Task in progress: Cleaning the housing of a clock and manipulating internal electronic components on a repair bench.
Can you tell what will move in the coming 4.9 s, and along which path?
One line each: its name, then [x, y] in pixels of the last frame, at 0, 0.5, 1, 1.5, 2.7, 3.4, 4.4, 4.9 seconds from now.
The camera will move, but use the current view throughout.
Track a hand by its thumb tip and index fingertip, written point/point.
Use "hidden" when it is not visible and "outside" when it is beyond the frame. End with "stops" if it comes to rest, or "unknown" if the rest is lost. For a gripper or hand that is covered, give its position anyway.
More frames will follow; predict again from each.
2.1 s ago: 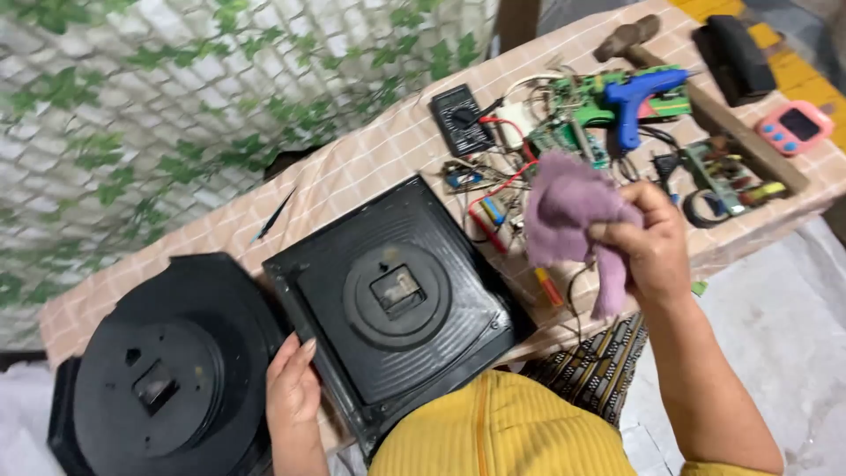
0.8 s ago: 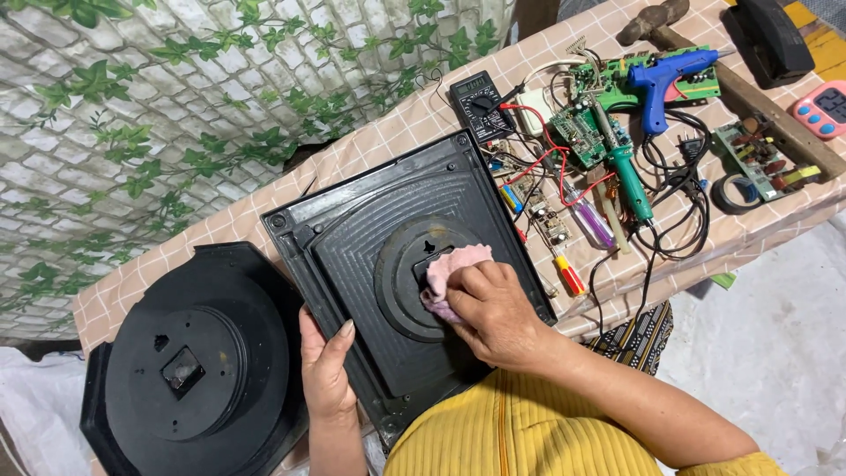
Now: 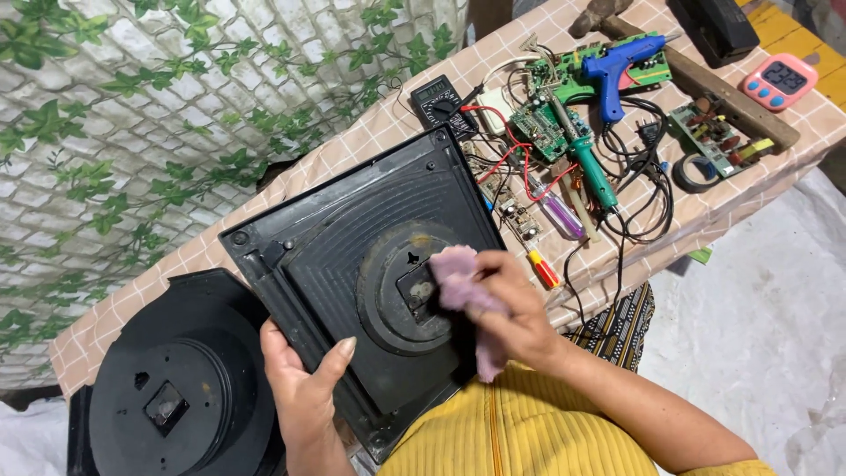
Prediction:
pink cleaning cloth: [468, 294] [450, 308] [443, 319] [457, 303] [454, 304] [458, 300] [504, 215] [507, 214]
left hand: [347, 338]/[296, 302] [365, 332]/[273, 281] [377, 338]/[350, 304] [380, 338]/[350, 306] [376, 336]/[348, 306] [375, 336]/[348, 306] [333, 322]/[320, 313] [332, 321]/[322, 312]
right hand: [473, 307]/[459, 297] [447, 312]/[449, 294] [440, 326]/[427, 309] [446, 312]/[449, 296] [444, 327]/[436, 305] [447, 327]/[437, 309] [489, 232]/[494, 204] [486, 233]/[494, 213]

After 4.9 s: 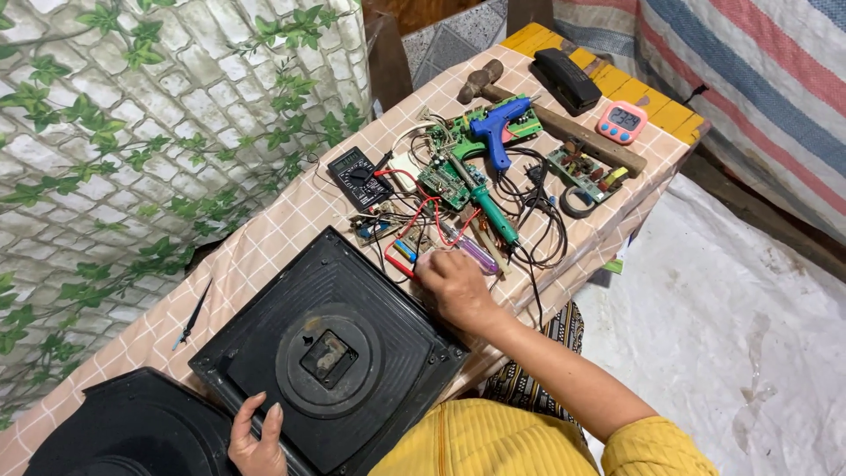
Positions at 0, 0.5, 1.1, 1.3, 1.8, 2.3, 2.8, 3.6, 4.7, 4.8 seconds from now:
green soldering iron: [486, 204] [486, 204] [482, 203] [488, 194] [437, 242] stops
left hand: [275, 404]/[263, 397] [276, 397]/[248, 385] [275, 392]/[246, 383] [274, 392]/[244, 383] [268, 395]/[244, 386] [265, 395]/[245, 384] [268, 397]/[245, 385] [268, 394]/[244, 383] [281, 397]/[250, 389] [281, 397]/[248, 390]
right hand: [414, 285]/[418, 266] [560, 225]/[558, 239] [484, 236]/[507, 233] [502, 216]/[508, 223] [450, 262]/[458, 254] [483, 217]/[490, 214] [512, 191]/[511, 202] [542, 152]/[548, 150] [500, 240]/[497, 215] [500, 241]/[504, 222]

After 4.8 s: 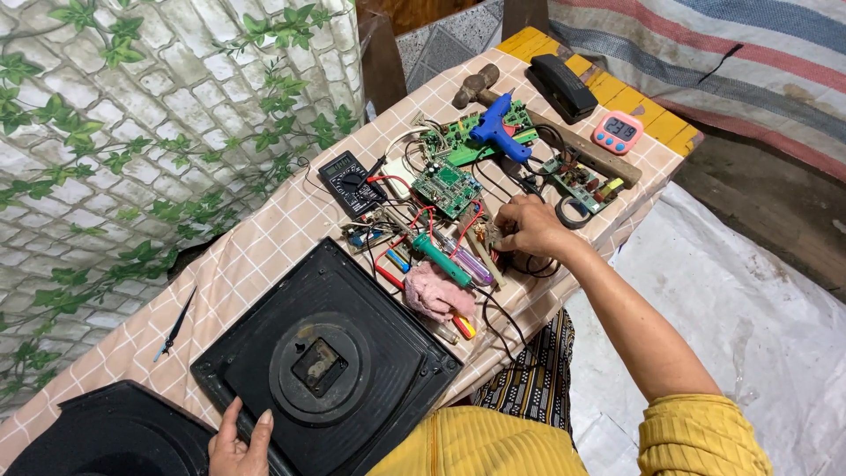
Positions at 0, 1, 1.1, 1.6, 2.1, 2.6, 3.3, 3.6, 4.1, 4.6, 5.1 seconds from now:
green soldering iron: [432, 253] [432, 253] [432, 253] [432, 253] [432, 253] [432, 253] [441, 257] [444, 257] [427, 263] [452, 275] [456, 268]
square green circuit board: [447, 188] [447, 188] [444, 187] [439, 177] [501, 182] [516, 193] stops
left hand: [269, 408]/[234, 401] [267, 411]/[235, 408] [268, 413]/[236, 409] [273, 417]/[241, 409] [275, 417]/[239, 410] [288, 381]/[252, 351] [447, 255]/[429, 230] [447, 250]/[428, 236] [433, 255]/[421, 237] [459, 281]/[446, 250] [448, 274]/[437, 238]
right hand: [496, 249]/[499, 229] [497, 199]/[504, 183] [457, 206]/[464, 170] [439, 211]/[449, 149] [501, 216]/[508, 155] [458, 203]/[453, 190] [443, 210]/[452, 211] [445, 207]/[451, 214] [456, 175]/[458, 176] [450, 176]/[454, 175] [442, 226]/[446, 205]

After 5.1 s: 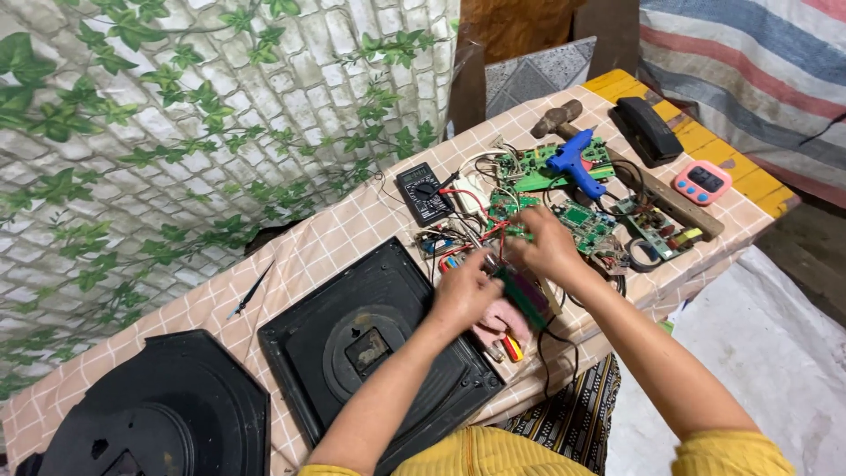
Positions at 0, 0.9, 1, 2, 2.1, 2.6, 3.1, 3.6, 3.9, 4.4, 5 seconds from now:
pink cleaning cloth: [502, 321] [502, 321] [502, 321] [476, 316] [475, 317] [493, 295] [491, 293] [499, 290] [513, 302] stops
green soldering iron: [512, 287] [502, 273] [506, 267] [547, 251] stops
thin black wire: [389, 193] [389, 193] [389, 193] [389, 193] [389, 193] hidden hidden hidden hidden [373, 391] [396, 375]
left hand: [503, 291]/[497, 255] [401, 246]/[399, 250] [399, 244]/[400, 247] [403, 233]/[411, 230] [388, 220]/[392, 217] [383, 197]/[378, 203] [315, 294]/[309, 291] [334, 366]/[328, 326] [381, 410]/[362, 347] [360, 412]/[357, 391] [396, 400]/[397, 367]
right hand: [504, 245]/[511, 226] [513, 298]/[500, 267] [509, 300]/[500, 266] [482, 299]/[478, 272] [469, 310]/[467, 293] [490, 346]/[469, 314] [480, 331]/[486, 321] [483, 332]/[480, 307] [384, 403]/[354, 375] [393, 391]/[386, 379] [404, 393]/[403, 400]

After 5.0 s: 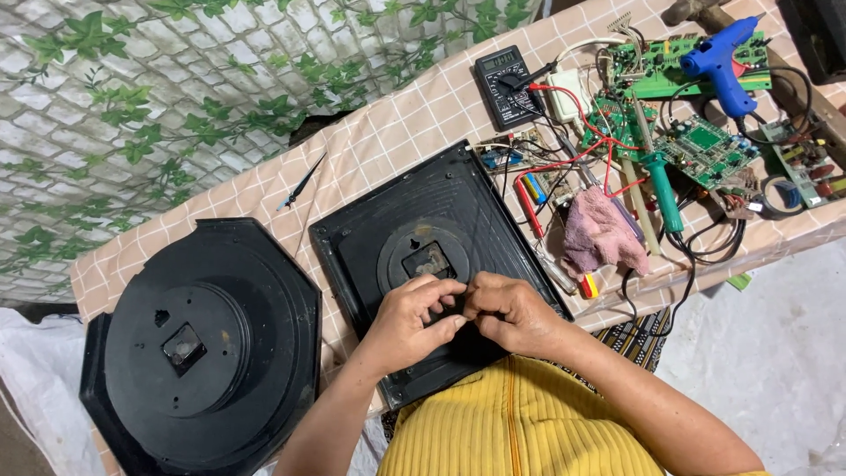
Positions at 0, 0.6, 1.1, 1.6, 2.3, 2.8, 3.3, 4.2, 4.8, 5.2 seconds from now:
thin black wire: [465, 296] [445, 292] [462, 271] [448, 271] [425, 278] [425, 278] [428, 279] [442, 255] [475, 211] [479, 209]
left hand: [461, 321]/[464, 286] [426, 285]/[425, 284] [439, 285]/[445, 296] [411, 269]/[421, 265] [406, 290]/[410, 279] unknown
right hand: [468, 315]/[468, 321] [457, 304]/[459, 295] [466, 295]/[464, 289] [465, 285]/[459, 287] [446, 284]/[449, 287] [436, 279]/[444, 282] [439, 280]/[446, 281] [450, 276]/[449, 276] [493, 253]/[496, 250] [498, 244]/[501, 241]

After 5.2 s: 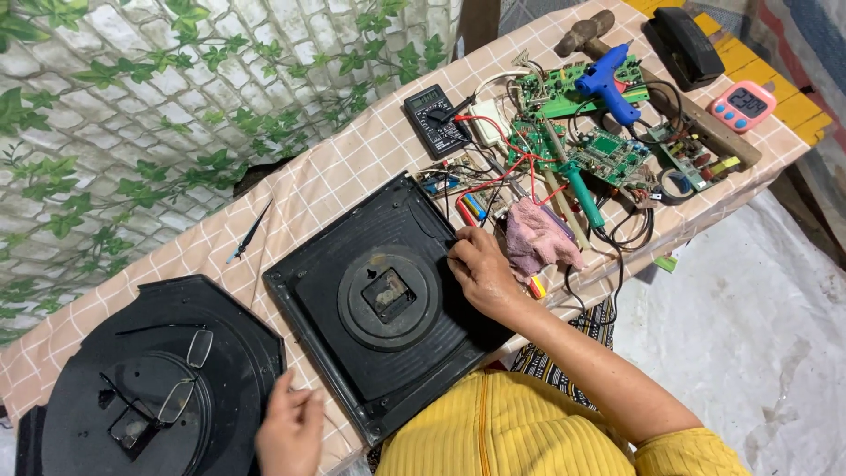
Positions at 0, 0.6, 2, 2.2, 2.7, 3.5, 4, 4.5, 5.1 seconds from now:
square black clock housing: [391, 300] [392, 298] [447, 250] stops
thin black wire: [428, 233] [439, 233] [499, 220] [490, 216] [487, 209] stops
left hand: [315, 392]/[289, 370] [319, 360]/[301, 345] [404, 238]/[408, 226] [422, 244]/[431, 240] [429, 266]/[435, 256] [425, 268]/[426, 255] stops
right hand: [450, 261]/[453, 259] [465, 250]/[469, 258] [479, 263]/[480, 262] [460, 266]/[467, 268] [448, 262]/[459, 267] [454, 262]/[459, 265] [445, 260]/[454, 264] [440, 251]/[444, 253] [441, 258]/[452, 263]

